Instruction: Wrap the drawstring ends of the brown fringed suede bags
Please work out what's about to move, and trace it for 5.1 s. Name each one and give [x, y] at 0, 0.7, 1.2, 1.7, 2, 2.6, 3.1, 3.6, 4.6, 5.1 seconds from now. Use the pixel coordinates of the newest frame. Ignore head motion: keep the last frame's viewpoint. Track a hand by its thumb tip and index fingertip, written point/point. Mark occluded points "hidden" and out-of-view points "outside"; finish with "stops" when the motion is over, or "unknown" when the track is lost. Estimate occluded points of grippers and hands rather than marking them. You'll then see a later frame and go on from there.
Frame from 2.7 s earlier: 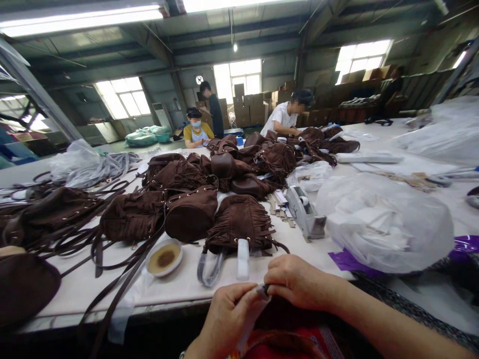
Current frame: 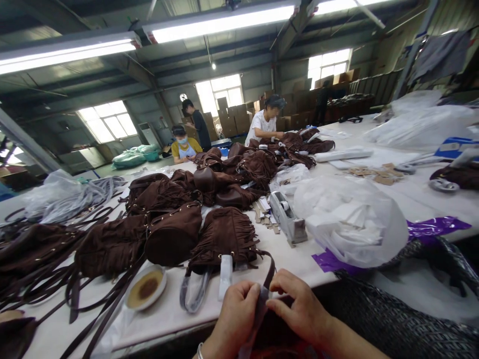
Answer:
strap with translucent plastic sleeve: [258, 311] [258, 295] [260, 290] [257, 302] [258, 299] [257, 278] [262, 280] [260, 287] [254, 284] [247, 279]
left hand: [260, 284]/[264, 300] [268, 317]/[265, 305] [268, 322]/[267, 331] [253, 321]/[257, 331] [253, 303]/[257, 310] [258, 279]/[258, 290] [251, 289]/[255, 288] [247, 290]/[254, 290] [243, 284]/[246, 280] [245, 292]/[251, 289]
right hand: [271, 298]/[275, 298] [267, 262]/[269, 270] [261, 248]/[262, 252] [264, 294]/[264, 294] [262, 300]/[262, 300] [267, 290]/[269, 295] [275, 284]/[265, 279] [260, 281]/[263, 282] [260, 278]/[261, 284] [254, 283]/[256, 282]

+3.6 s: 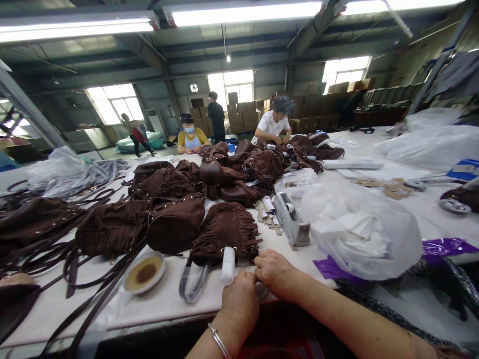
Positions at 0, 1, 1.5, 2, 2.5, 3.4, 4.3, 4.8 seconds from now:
strap with translucent plastic sleeve: [260, 285] [253, 282] [247, 275] [254, 277] stops
left hand: [247, 286]/[253, 287] [242, 280]/[246, 277] [244, 289]/[249, 286] [243, 287]/[251, 282] [246, 286]/[246, 287] [246, 283]/[248, 284] stops
right hand: [260, 279]/[263, 281] [260, 276]/[261, 282] [253, 280]/[255, 280] [261, 280]/[252, 276] [262, 275]/[263, 278] [257, 274]/[247, 279] [257, 278]/[257, 278] [258, 278]/[256, 280]

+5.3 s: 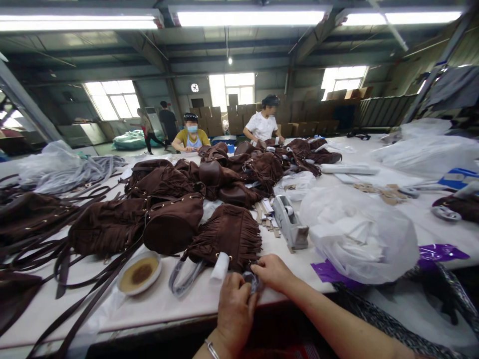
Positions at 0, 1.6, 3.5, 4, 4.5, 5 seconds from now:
small cardboard strip: hidden hidden hidden hidden [268, 243] [273, 277]
right hand: [253, 267]/[259, 278] [255, 276]/[250, 273] [276, 246]/[273, 249] [280, 261]/[272, 261] [283, 252]/[278, 253] [275, 281]/[271, 282]

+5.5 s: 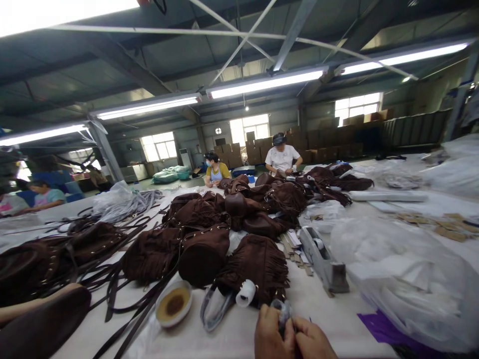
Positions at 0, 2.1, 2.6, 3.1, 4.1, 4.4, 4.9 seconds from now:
brown fringed suede bag: [254, 267] [248, 275] [252, 269] stops
strap with translucent plastic sleeve: [281, 312] hidden [270, 314] [272, 314] [268, 319] [267, 321] [270, 324]
small cardboard strip: [288, 321] hidden [281, 332] [281, 330] [271, 313] hidden hidden
left hand: [281, 324]/[283, 326] [81, 291]/[104, 290] [283, 316]/[276, 327] [279, 316]/[269, 331] [275, 320]/[277, 328] [276, 317]/[274, 336] [276, 328]/[275, 336]

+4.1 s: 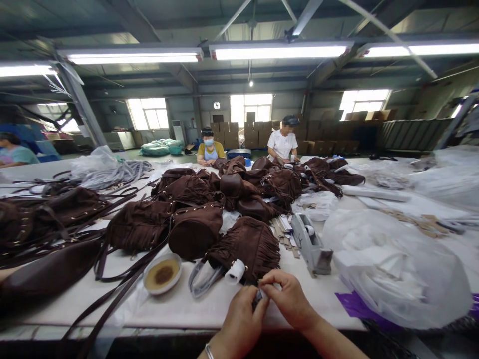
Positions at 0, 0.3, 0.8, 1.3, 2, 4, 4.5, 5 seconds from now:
left hand: [265, 297]/[265, 303] [266, 294]/[262, 309] [265, 303]/[263, 310] [266, 298]/[262, 311] [268, 298]/[262, 315] unknown
right hand: [264, 286]/[261, 288] [265, 288]/[264, 298] [269, 291]/[265, 297] [266, 289]/[264, 299] [267, 296]/[268, 307] [325, 239]/[327, 247] [331, 251]/[333, 258] [323, 271]/[326, 277]

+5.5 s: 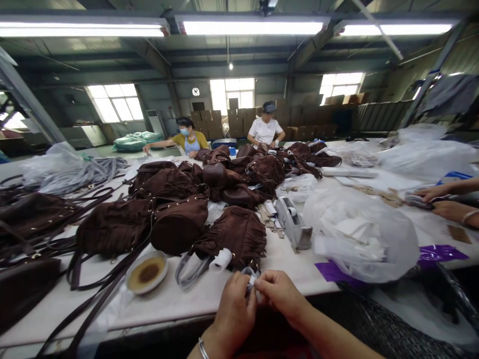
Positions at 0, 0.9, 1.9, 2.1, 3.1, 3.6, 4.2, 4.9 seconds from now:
strap with translucent plastic sleeve: [251, 279] [250, 278] [256, 276] [256, 277] [272, 248] stops
strap with translucent plastic sleeve: hidden hidden hidden hidden [231, 286] [247, 270] [264, 281] [268, 311]
left hand: [249, 288]/[254, 291] [252, 281]/[253, 277] [248, 277]/[252, 280] [253, 297]/[257, 283] [246, 333]/[240, 338] [197, 295]/[205, 300] [187, 275]/[192, 282] [180, 274]/[184, 280]
right hand: [252, 280]/[260, 291] [253, 279]/[258, 282] [255, 281]/[259, 293] [255, 276]/[259, 289] [244, 277]/[245, 255] [340, 304]/[329, 337] [355, 341]/[355, 350] [373, 340]/[377, 350]

